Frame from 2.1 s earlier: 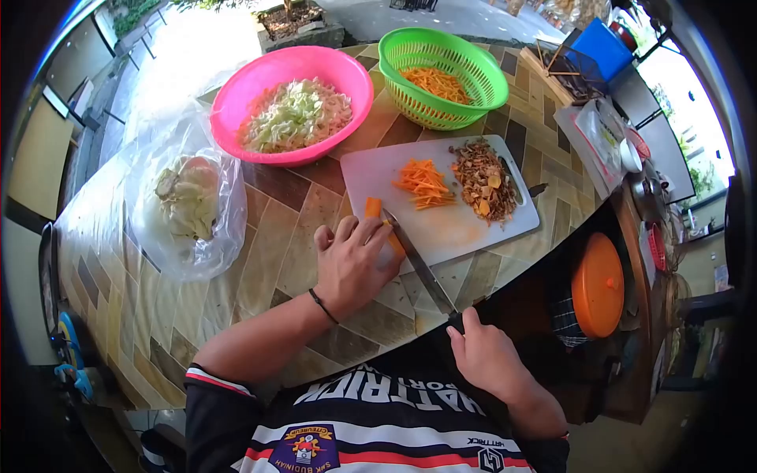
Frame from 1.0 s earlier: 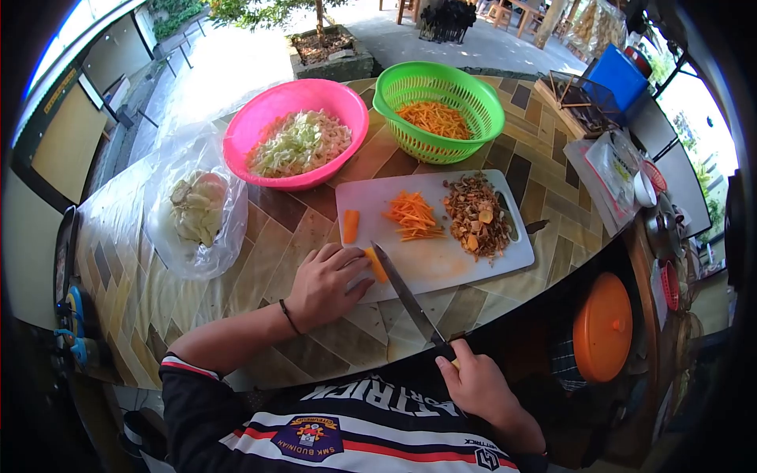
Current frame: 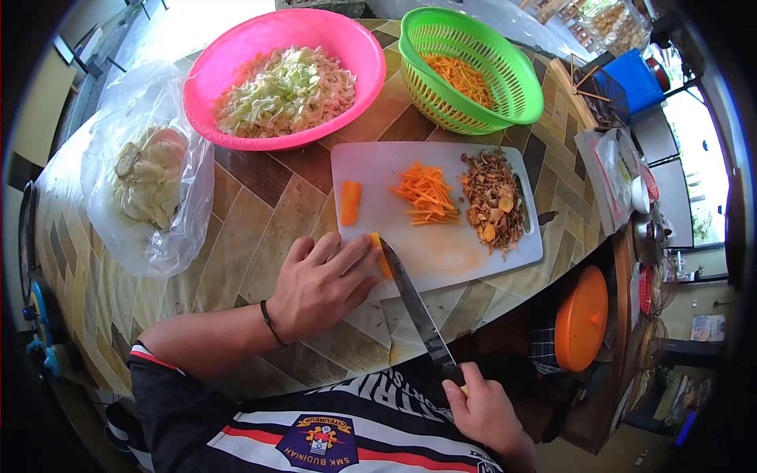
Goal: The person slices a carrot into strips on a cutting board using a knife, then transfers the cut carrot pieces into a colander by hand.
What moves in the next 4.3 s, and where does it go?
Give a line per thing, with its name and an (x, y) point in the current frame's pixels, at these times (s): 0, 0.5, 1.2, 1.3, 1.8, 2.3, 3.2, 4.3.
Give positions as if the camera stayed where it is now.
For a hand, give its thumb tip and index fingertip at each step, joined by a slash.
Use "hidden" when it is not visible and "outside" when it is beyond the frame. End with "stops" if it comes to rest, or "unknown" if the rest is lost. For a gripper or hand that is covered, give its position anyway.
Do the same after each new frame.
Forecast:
kitchen knife: (421, 319) (413, 307) (421, 309) (419, 312) (418, 315) (413, 314) (420, 320) (417, 309)
right hand: (444, 387)/(458, 377) (423, 366)/(446, 361) (436, 369)/(456, 367) (435, 372)/(455, 371) (436, 380)/(456, 378) (424, 368)/(444, 366) (435, 381)/(455, 380) (431, 368)/(452, 369)

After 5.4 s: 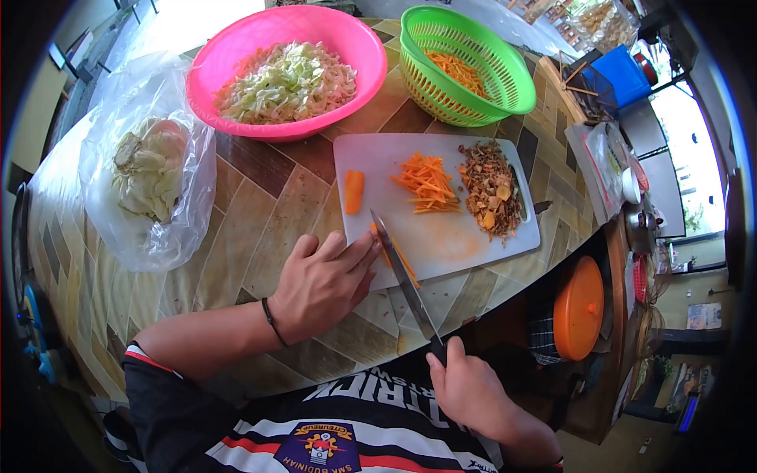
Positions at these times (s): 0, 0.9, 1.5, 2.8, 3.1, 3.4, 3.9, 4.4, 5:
kitchen knife: (415, 303) (423, 303) (422, 314) (465, 285) (472, 290) (477, 285) (477, 303) (497, 266) (501, 251)
flat carrot slab: (388, 248) (392, 250) hidden (441, 265) (436, 266) (440, 261) (415, 251) stops
left hand: (361, 275)/(377, 244) (367, 269)/(382, 247) (371, 267)/(383, 246) (418, 270)/(425, 248) (415, 264)/(415, 252) (423, 256)/(426, 243) (402, 238)/(401, 229) (396, 231)/(396, 221) (389, 236)/(389, 225)
right hand: (426, 359)/(450, 359) (440, 359)/(459, 356) (435, 370)/(454, 368) (490, 313)/(506, 297) (498, 317)/(513, 301) (504, 315)/(520, 299) (512, 332)/(525, 319) (515, 318)/(490, 321) (513, 284)/(495, 297)

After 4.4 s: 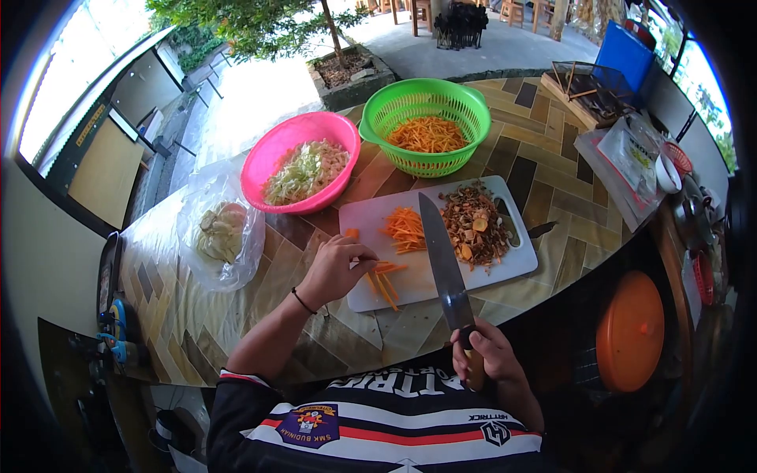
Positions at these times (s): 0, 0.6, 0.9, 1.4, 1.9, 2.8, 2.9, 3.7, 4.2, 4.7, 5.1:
kitchen knife: (451, 286) (458, 273) (454, 274) (445, 278) (426, 303) (423, 333) (419, 337) (415, 334) (404, 330) (390, 333) (387, 336)
left hand: (372, 266)/(373, 259) (372, 271)/(371, 263) (369, 270)/(368, 264) (345, 289)/(343, 285) (357, 299)/(353, 293) (350, 304)/(353, 294) (351, 302)/(357, 290) (354, 301)/(354, 287) (351, 293)/(354, 281) stops
right hand: (472, 333)/(452, 337) (473, 303)/(459, 315) (470, 307)/(457, 318) (460, 313)/(447, 319) (451, 342)/(447, 349) (444, 368)/(455, 378) (439, 375)/(450, 384) (432, 372)/(439, 378) (421, 371)/(424, 369) (395, 377)/(406, 376) (388, 378)/(399, 378)

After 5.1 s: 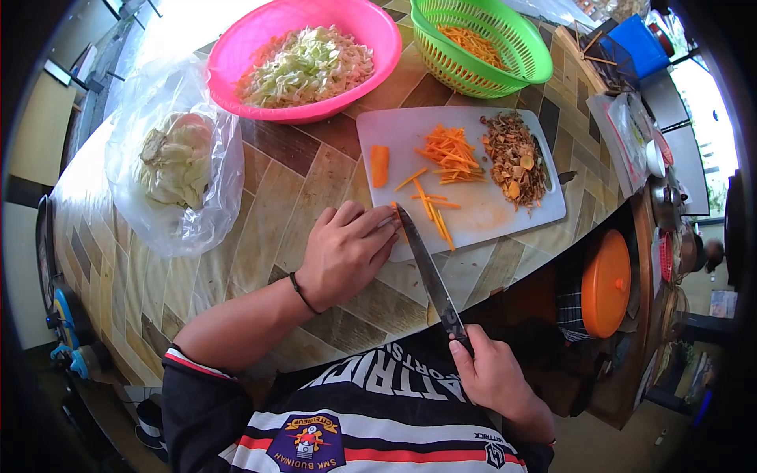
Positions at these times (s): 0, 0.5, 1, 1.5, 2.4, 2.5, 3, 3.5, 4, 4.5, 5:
kitchen knife: (438, 292) (436, 293) (437, 289) (439, 287) (438, 282) (438, 283) (436, 281) (434, 280) (449, 297) (469, 289) (503, 250)
thin carrot strip: (399, 219) (401, 224) (400, 223) (401, 224) (402, 230) (402, 229) (401, 222) (400, 214) (399, 207) (409, 217) (420, 228)
left hand: (385, 241)/(397, 226) (385, 241)/(396, 226) (386, 240)/(397, 226) (387, 240)/(399, 222) (387, 240)/(397, 227) (387, 240)/(397, 226) (386, 240)/(396, 227) (386, 240)/(395, 225) (388, 239)/(402, 216) (400, 230)/(409, 221) (399, 226)/(404, 219)
right hand: (451, 346)/(459, 342) (444, 346)/(459, 347) (449, 344)/(467, 347) (453, 343)/(474, 343) (451, 335)/(472, 333) (450, 336)/(471, 333) (449, 334)/(469, 332) (442, 327)/(460, 327) (467, 347)/(483, 346) (500, 334)/(511, 330) (522, 301)/(511, 293)

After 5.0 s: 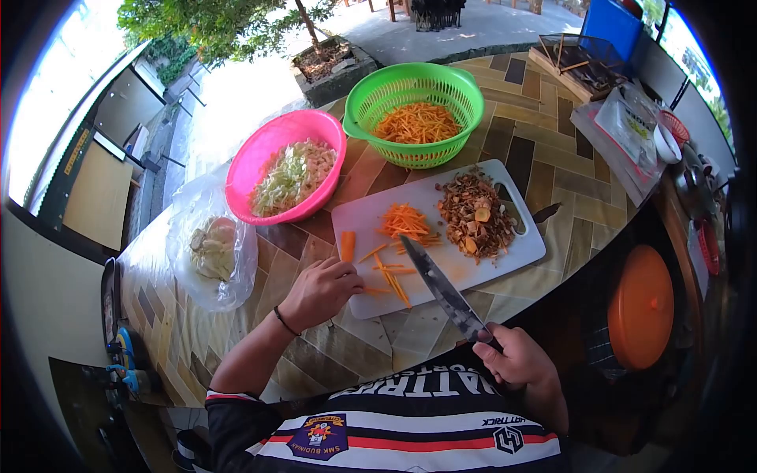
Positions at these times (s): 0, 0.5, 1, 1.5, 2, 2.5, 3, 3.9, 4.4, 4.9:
kitchen knife: (454, 303) (479, 270) (486, 266) (491, 264) (489, 266) (488, 265) (488, 268) (443, 310) (440, 323) (433, 325)
thin carrot strip: (374, 291) (380, 245) hidden hidden hidden hidden hidden hidden hidden hidden
left hand: (356, 291)/(360, 285) (373, 251)/(372, 241) (206, 463)/(176, 452) (290, 327)/(269, 309) (363, 264)/(360, 257) (372, 268)/(377, 260) (360, 294)/(367, 288) (359, 308)/(364, 293) (362, 310)/(367, 298) (365, 305)/(369, 298)
right hand: (474, 348)/(474, 341) (487, 308)/(484, 314) (494, 304)/(491, 309) (493, 304)/(491, 308) (489, 308)/(488, 309) (491, 307)/(490, 311) (491, 309)/(491, 311) (468, 352)/(463, 349) (463, 364)/(462, 357) (458, 369)/(458, 361)

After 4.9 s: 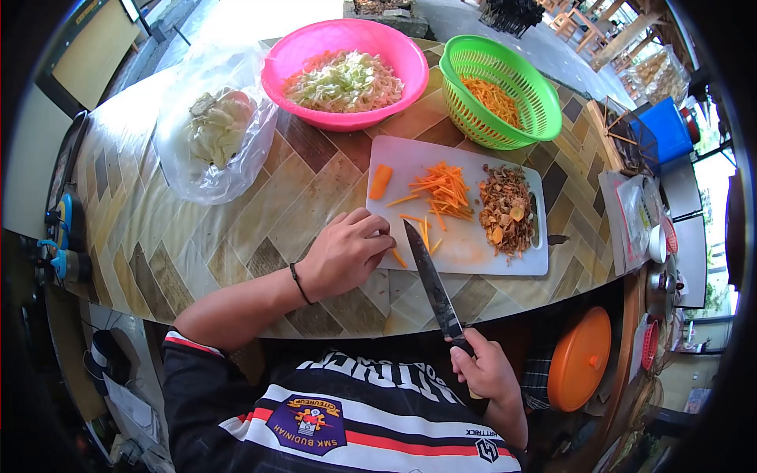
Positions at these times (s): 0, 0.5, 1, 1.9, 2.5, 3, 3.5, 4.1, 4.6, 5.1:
kitchen knife: (438, 299) (431, 307) (431, 312) (432, 318) (421, 322) (420, 321) (418, 320) (413, 322) (408, 322) (405, 321)
left hand: (381, 253)/(389, 247) (367, 260)/(384, 244) (364, 258)/(380, 246) (367, 270)/(388, 256) (361, 272)/(386, 255) stops
right hand: (452, 351)/(449, 343) (453, 358)/(453, 346) (446, 361)/(447, 352) (436, 369)/(439, 363) (427, 371)/(430, 365) (424, 371)/(430, 366) (421, 373)/(426, 368) (414, 377)/(424, 372) (403, 371)/(418, 379) (397, 370)/(412, 380)

